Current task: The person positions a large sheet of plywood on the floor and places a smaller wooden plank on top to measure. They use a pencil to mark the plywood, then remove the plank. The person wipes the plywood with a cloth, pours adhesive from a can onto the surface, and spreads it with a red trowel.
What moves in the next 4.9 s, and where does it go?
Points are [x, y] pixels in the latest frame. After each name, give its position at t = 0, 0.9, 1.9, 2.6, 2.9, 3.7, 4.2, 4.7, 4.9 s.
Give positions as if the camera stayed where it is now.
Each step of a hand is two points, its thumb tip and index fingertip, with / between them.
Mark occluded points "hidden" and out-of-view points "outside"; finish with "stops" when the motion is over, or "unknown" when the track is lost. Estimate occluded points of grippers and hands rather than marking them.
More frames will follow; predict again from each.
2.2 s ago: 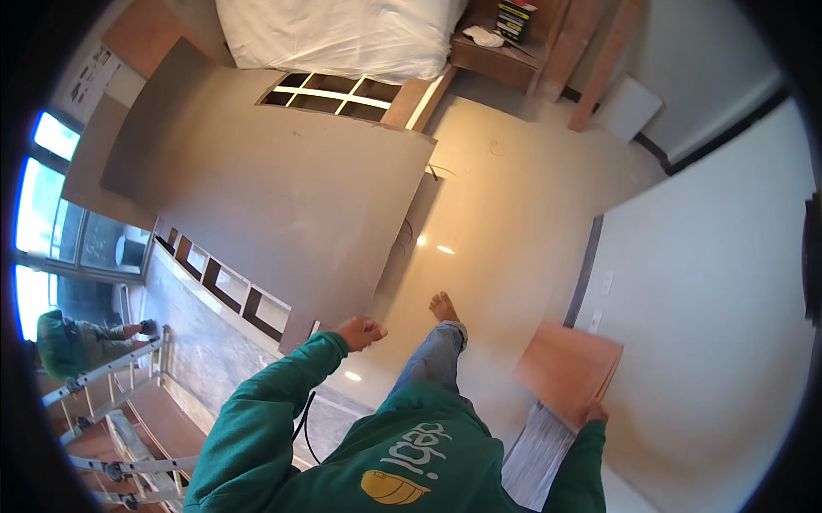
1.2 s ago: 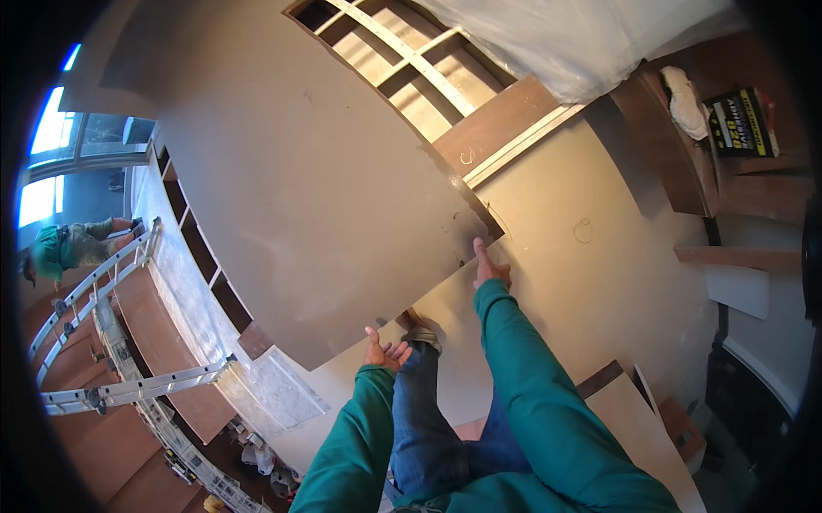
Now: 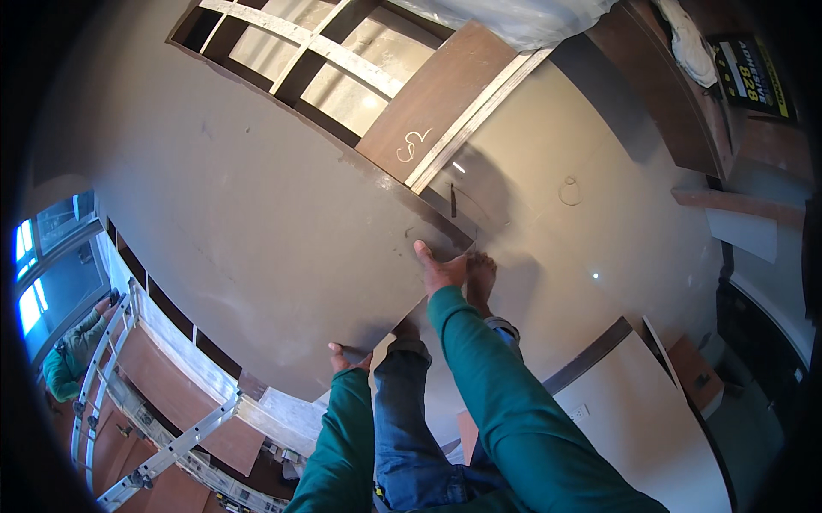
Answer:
large grey-brown plywood sheet: [238, 192] [246, 194] [223, 200] [241, 235] [245, 243] [252, 243] [205, 243] stops
left hand: [328, 341]/[343, 336] [324, 340]/[341, 333] [344, 333]/[361, 332] [360, 336]/[375, 335] [360, 334]/[369, 341] [352, 335]/[367, 337] [460, 391]/[463, 385] [440, 411]/[446, 409] [442, 410]/[444, 408]
right hand: [418, 244]/[451, 248] [418, 243]/[444, 241] [438, 226]/[457, 233] [445, 213]/[459, 224] [439, 218]/[462, 225] [424, 219]/[454, 223] [421, 213]/[455, 209] [573, 308]/[578, 311] [611, 338]/[614, 340]

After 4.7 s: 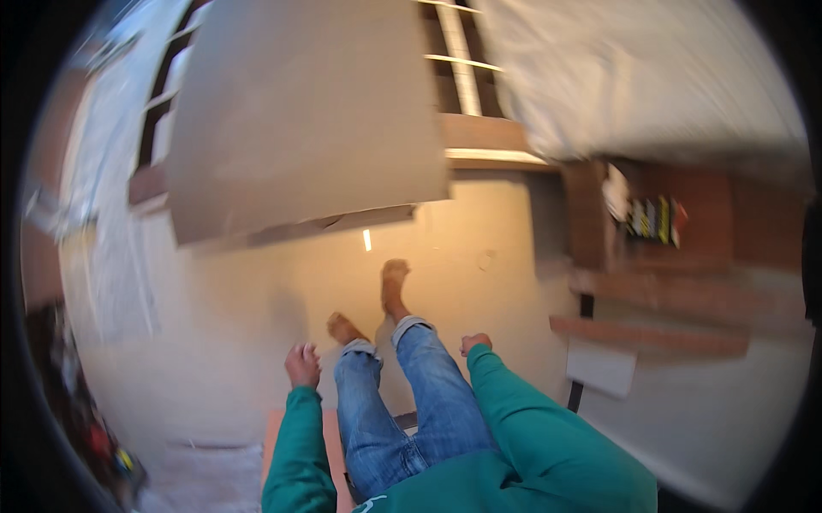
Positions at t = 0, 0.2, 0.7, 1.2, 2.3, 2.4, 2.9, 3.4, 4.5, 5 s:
small reddish plywood panel: [302, 449] [302, 449] [302, 449] [302, 449] [294, 457] [297, 459] [288, 419] [299, 434] [187, 375] [206, 255]
left hand: [309, 347]/[316, 350] [311, 349]/[312, 349] [410, 323]/[398, 322] [513, 310]/[503, 293] [306, 494]/[297, 508] [308, 499]/[302, 511] [296, 446]/[295, 447] [290, 458]/[288, 462] outside unknown
right hand: [462, 339]/[461, 347] [484, 378]/[484, 384] [511, 422]/[509, 432] [579, 312]/[576, 325] [528, 257]/[538, 259] [512, 269]/[522, 272] [498, 283]/[510, 285] [477, 317]/[495, 316] [256, 359]/[266, 364] [364, 226]/[335, 198]

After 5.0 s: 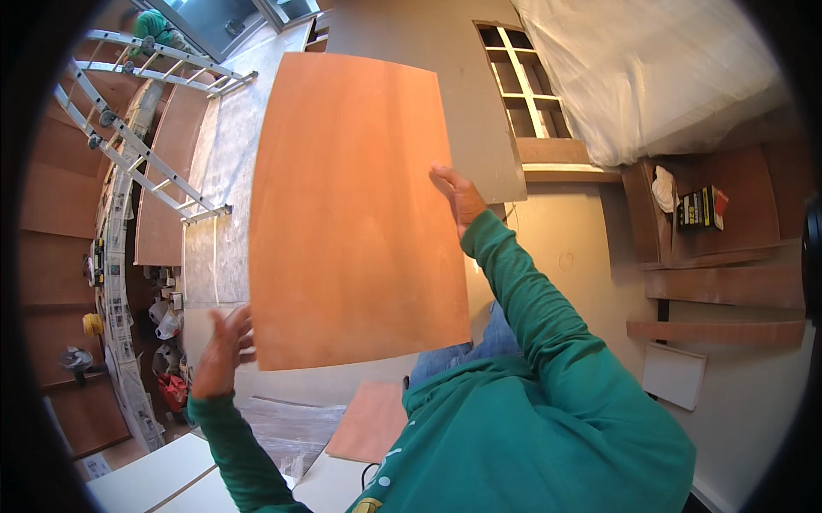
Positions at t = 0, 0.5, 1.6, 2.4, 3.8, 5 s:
small reddish plywood panel: [353, 212] [427, 136] [473, 130] [474, 144] stops
left hand: [213, 309]/[257, 309] [369, 219]/[383, 230] [434, 171]/[439, 182] [443, 178]/[435, 183] [441, 186]/[435, 188] [447, 232]/[439, 232]
right hand: [437, 168]/[428, 170] [493, 163]/[496, 172] [509, 154]/[521, 161] [514, 163]/[517, 165] [512, 169]/[519, 167] unknown

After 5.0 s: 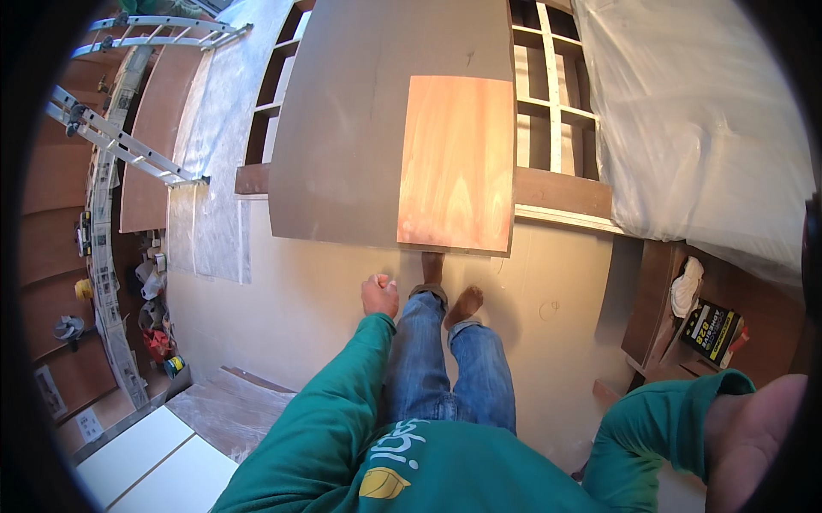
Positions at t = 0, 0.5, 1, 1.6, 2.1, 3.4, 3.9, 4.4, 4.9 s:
yellow pencil: hidden hidden hidden [485, 145] [439, 110] hidden hidden [384, 204] hidden
left hand: [393, 285]/[385, 282] [412, 285]/[402, 280] [384, 287]/[375, 284] [437, 248]/[430, 221] [442, 191]/[437, 160] [456, 186]/[444, 161] [474, 230]/[455, 216] [462, 216]/[448, 199] [453, 203]/[445, 197]

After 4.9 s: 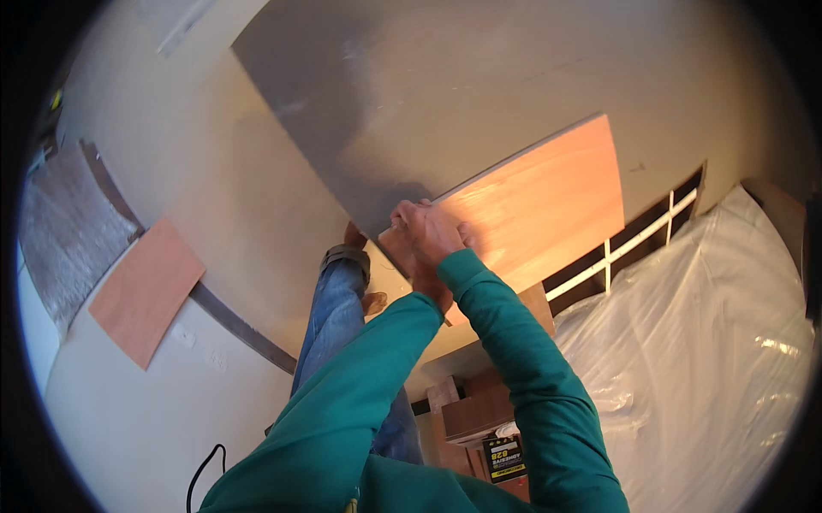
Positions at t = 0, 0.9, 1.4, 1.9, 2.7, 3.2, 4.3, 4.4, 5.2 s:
small reddish plywood panel: [520, 215] [520, 215] [520, 215] [507, 208] [507, 201] [608, 176] [666, 162] [666, 162] [652, 170]
yellow pencil: hidden hidden [387, 215] [454, 329] hidden hidden hidden hidden hidden
left hand: [474, 260]/[472, 234] [451, 278]/[469, 244] [451, 266]/[461, 238] [392, 235]/[390, 215] [389, 232]/[374, 215] [497, 152]/[494, 144] [541, 141]/[541, 129] [547, 139]/[548, 126] [560, 88]/[568, 79]
right hand: [402, 225]/[403, 221] [549, 134]/[554, 132] [403, 213]/[401, 204] [453, 324]/[456, 330] [438, 313]/[438, 323] [533, 266]/[539, 270] [600, 279]/[595, 282] [603, 273]/[599, 276] [610, 229]/[613, 232]

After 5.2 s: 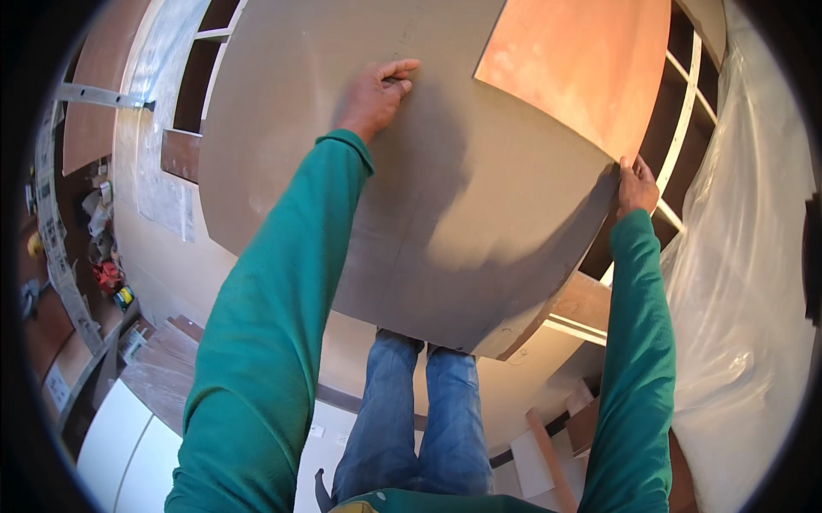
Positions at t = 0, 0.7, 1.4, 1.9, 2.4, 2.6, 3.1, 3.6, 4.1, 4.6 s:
small reddish plywood panel: [584, 58] [582, 59] [574, 35] [572, 35] [571, 33] [566, 34] [559, 30] [571, 30] [586, 27] [586, 27]
yellow pencil: hidden hidden [613, 173] [611, 177] [614, 178] [614, 174] [612, 174] [603, 127] [586, 65] outside
left hand: [411, 83]/[414, 65] [465, 86]/[453, 56] [458, 83]/[448, 63] [456, 83]/[438, 64] [462, 83]/[445, 71] [458, 81]/[443, 73] [454, 81]/[438, 67] [512, 96]/[503, 56] [572, 98]/[542, 22] [569, 102]/[539, 30]
right hand: [624, 158]/[633, 157] [603, 182]/[626, 185] [614, 162]/[614, 163] [610, 166]/[612, 169] [611, 165]/[613, 169] [609, 163]/[611, 167] [609, 165]/[613, 167] [614, 167]/[622, 170] [642, 328]/[632, 337] outside/[556, 2]

